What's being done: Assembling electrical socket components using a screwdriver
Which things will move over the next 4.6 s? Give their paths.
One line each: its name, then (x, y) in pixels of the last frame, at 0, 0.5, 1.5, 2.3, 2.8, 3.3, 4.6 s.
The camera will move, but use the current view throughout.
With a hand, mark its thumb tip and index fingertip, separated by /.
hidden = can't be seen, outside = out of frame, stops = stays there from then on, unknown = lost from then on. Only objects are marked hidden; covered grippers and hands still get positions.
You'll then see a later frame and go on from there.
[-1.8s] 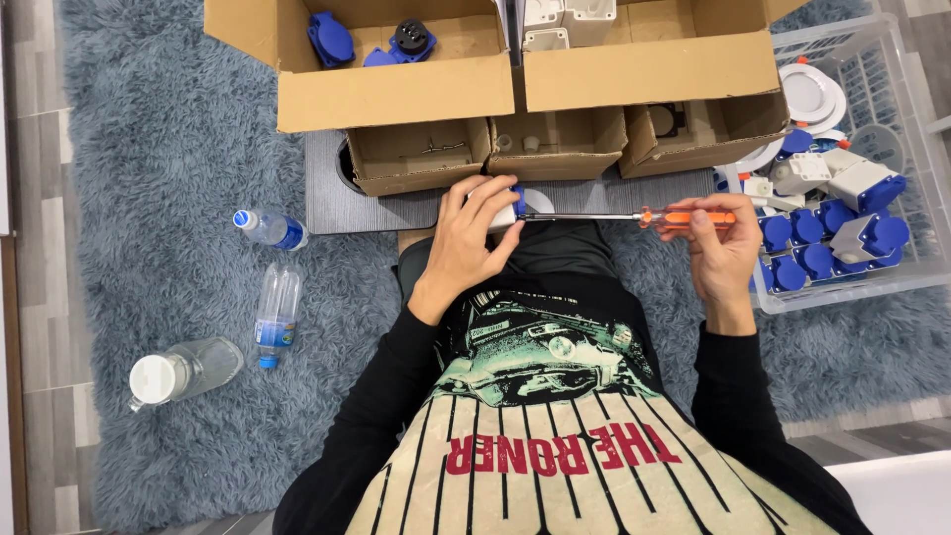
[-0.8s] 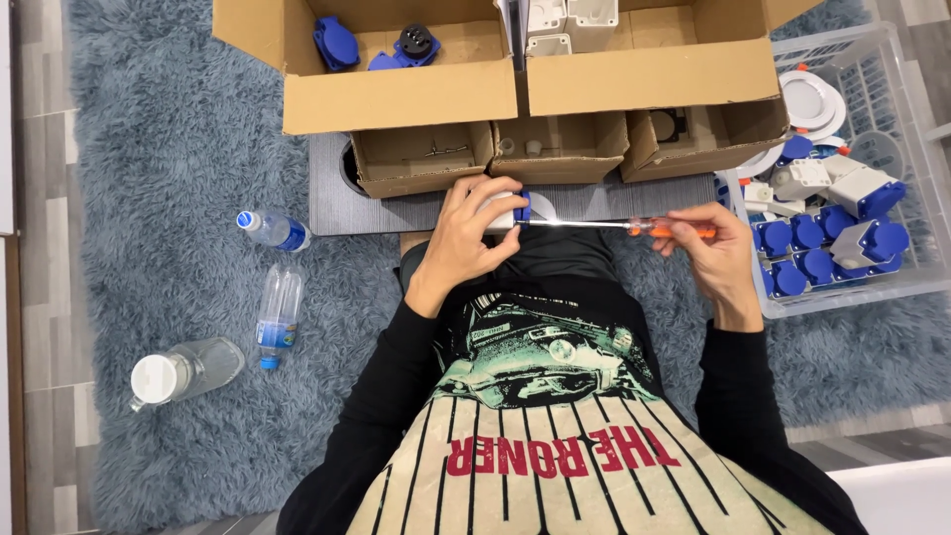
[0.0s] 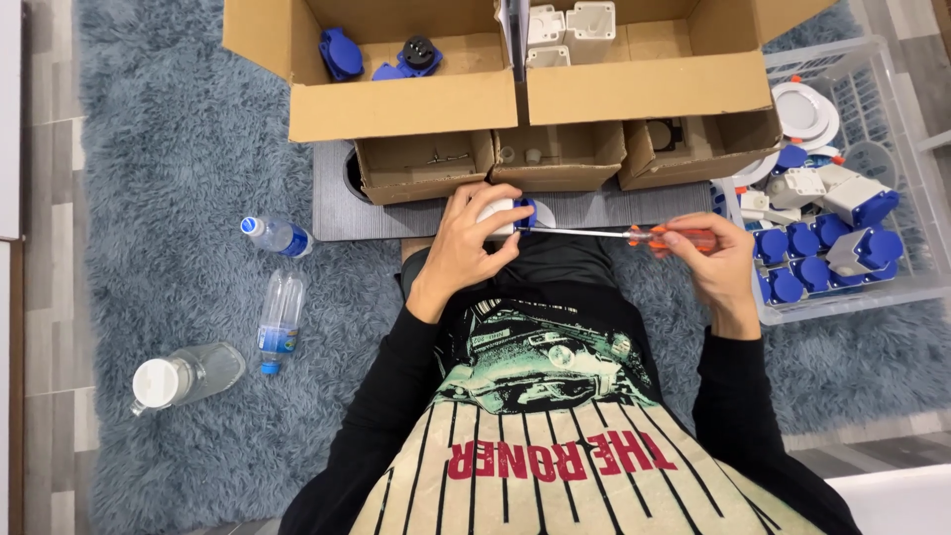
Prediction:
right hand: (658, 236)/(668, 225) (675, 222)/(654, 230) (660, 242)/(667, 226) (653, 238)/(656, 213) (659, 242)/(666, 221) stops

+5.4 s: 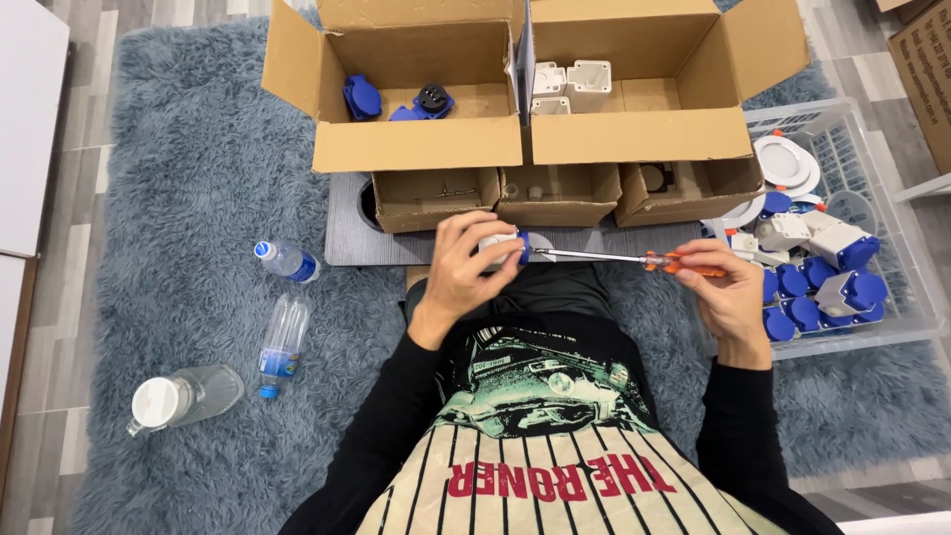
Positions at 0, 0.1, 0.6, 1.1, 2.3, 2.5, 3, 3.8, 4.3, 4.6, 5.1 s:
orange-handled screwdriver: (639, 259) (642, 257) (643, 255) (649, 247) (628, 269) (629, 269) (623, 267) stops
left hand: (516, 249)/(520, 246) (502, 237)/(507, 233) (451, 185)/(444, 183) (522, 273)/(517, 236) (526, 269)/(518, 240) (525, 268)/(521, 245) (524, 268)/(524, 247) (518, 264)/(527, 248) stops
right hand: (670, 273)/(679, 259) (673, 271)/(682, 258) (680, 269)/(688, 257) (700, 262)/(700, 244) (690, 266)/(685, 257) (689, 266)/(685, 256) (684, 263)/(679, 255) (657, 277)/(661, 260) (658, 272)/(661, 255) (666, 255)/(644, 260) (653, 275)/(663, 249)

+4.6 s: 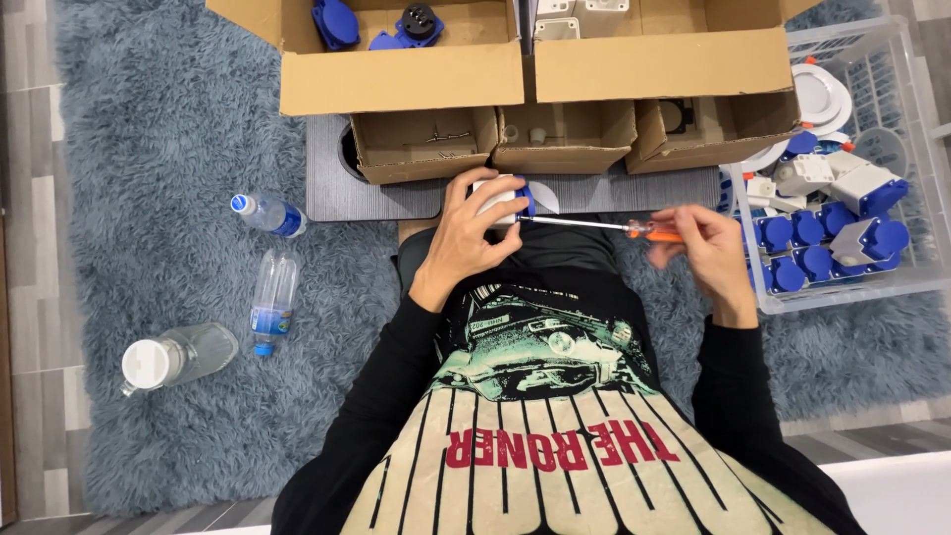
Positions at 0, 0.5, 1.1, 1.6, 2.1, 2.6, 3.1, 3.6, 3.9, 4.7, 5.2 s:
orange-handled screwdriver: (623, 227) (627, 221) (625, 221) (624, 225) (627, 225) (628, 223) (635, 221) (642, 206) (629, 201) (613, 198) (602, 198)
left hand: (519, 220)/(531, 203) (518, 221)/(530, 205) (517, 222)/(527, 205) (517, 223)/(526, 207) (518, 221)/(526, 207) (519, 220)/(526, 206) (522, 214)/(526, 208) (486, 188)/(493, 185) (442, 147)/(439, 150) (510, 232)/(532, 205) (524, 234)/(511, 213)
right hand: (682, 209)/(656, 214) (666, 231)/(678, 202) (660, 230)/(668, 216) (660, 227)/(665, 214) (664, 228)/(664, 215) (663, 238)/(674, 221) (668, 239)/(678, 221) (676, 222)/(687, 205) (662, 216)/(673, 195) (638, 213)/(639, 203) (609, 221)/(614, 210)

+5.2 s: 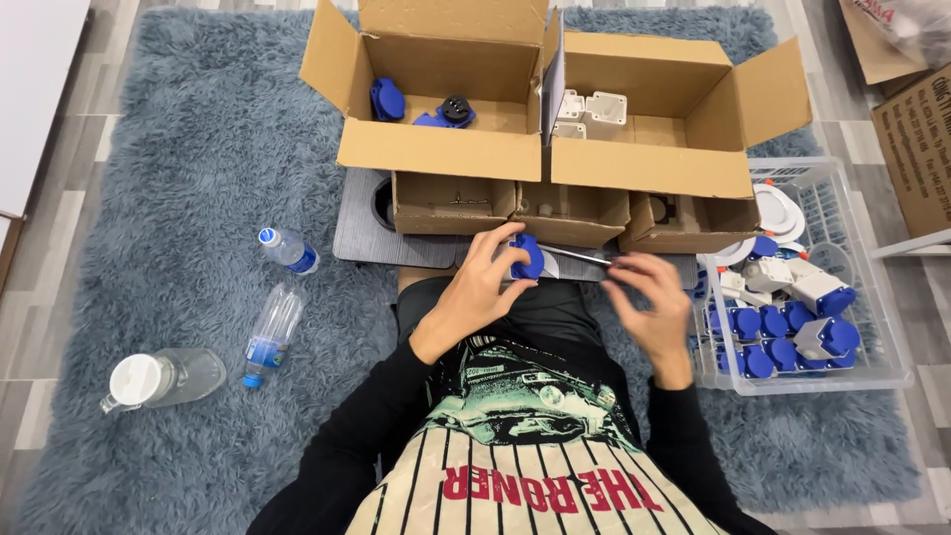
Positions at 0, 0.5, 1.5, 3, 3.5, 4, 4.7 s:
orange-handled screwdriver: (600, 262) (611, 262) (611, 262) (611, 262) (611, 262) (605, 261) (615, 273)
blue socket cover with black insert: (525, 257) (518, 264) (512, 265) (474, 278) (471, 273) (462, 272) (461, 261)
left hand: (533, 282)/(524, 261) (522, 288)/(518, 259) (526, 290)/(527, 254) (493, 301)/(473, 270) (475, 294)/(462, 261) (441, 279)/(467, 260) (436, 251)/(463, 244)
right hand: (606, 281)/(611, 272) (517, 292)/(537, 244) (526, 283)/(530, 241) (713, 231)/(714, 221) (724, 223)/(735, 204) (593, 266)/(591, 255) (613, 280)/(602, 267)

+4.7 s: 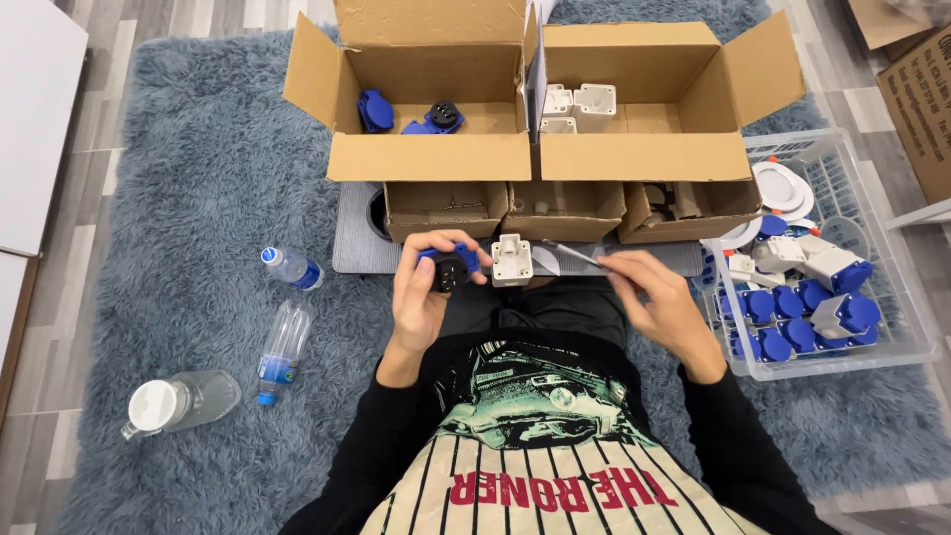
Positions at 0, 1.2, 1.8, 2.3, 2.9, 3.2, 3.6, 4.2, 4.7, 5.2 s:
orange-handled screwdriver: (609, 267) (586, 259) (578, 258) (586, 251) (577, 266) (577, 263) (580, 254) (583, 247) (565, 270) (567, 272)
blue socket cover with black insert: (449, 267) (458, 246) (460, 243) (467, 246) (471, 250) (467, 249) (452, 237) (462, 236) (467, 245) (471, 244)
left hand: (423, 260)/(450, 250) (440, 234)/(462, 224) (443, 230)/(466, 222) (461, 228)/(483, 229) (468, 225)/(486, 237) (466, 229)/(485, 233) (436, 217)/(463, 218) (451, 213)/(477, 219) (473, 222)/(491, 233) (475, 224)/(493, 235)
right hand: (607, 274)/(594, 262) (570, 256)/(550, 244) (567, 254)/(543, 245) (569, 244)/(538, 242) (554, 260)/(530, 251) (549, 261)/(534, 247) (552, 252)/(542, 243) (546, 238)/(536, 231) (536, 263)/(519, 261) (536, 266)/(519, 262)

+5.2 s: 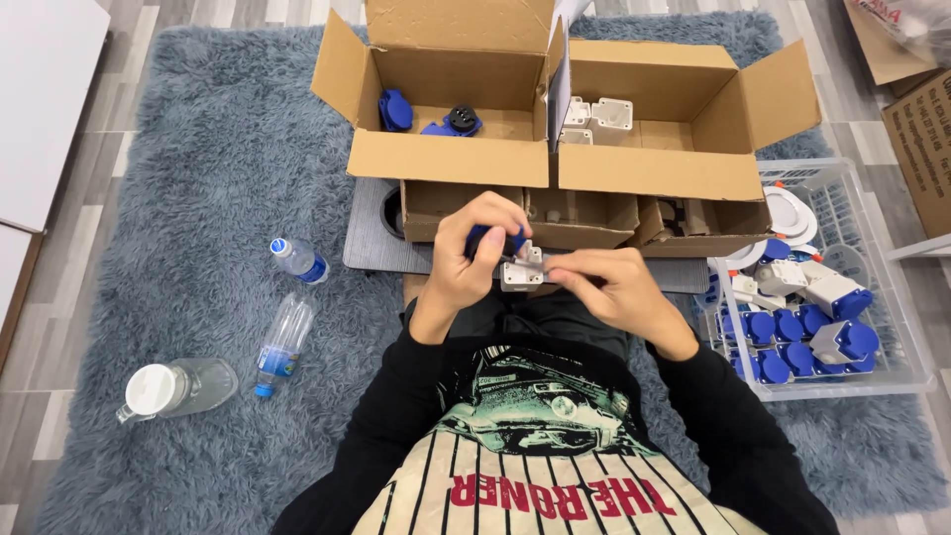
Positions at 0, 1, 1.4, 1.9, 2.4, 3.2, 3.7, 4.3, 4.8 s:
orange-handled screwdriver: (585, 276) (582, 284) (601, 257) (595, 255) (602, 252) (584, 260) (598, 248) (609, 247) (580, 266)
blue socket cover with black insert: (495, 242) (501, 237) (498, 226) (482, 219) (487, 220) (476, 224) (474, 223) (491, 228) (491, 233)
left hand: (501, 222)/(517, 235) (512, 217)/(526, 230) (502, 203)/(518, 216) (467, 191)/(494, 196) (476, 192)/(501, 198) (467, 202)/(488, 206) (452, 203)/(483, 202) (470, 203)/(501, 206) (486, 207)/(508, 218)
right hand: (553, 269)/(537, 265) (556, 269)/(542, 279) (564, 248)/(562, 242) (562, 245)/(559, 241) (558, 241)/(560, 237) (545, 251)/(546, 249) (557, 242)/(558, 237) (561, 239)/(567, 231) (545, 252)/(539, 268)

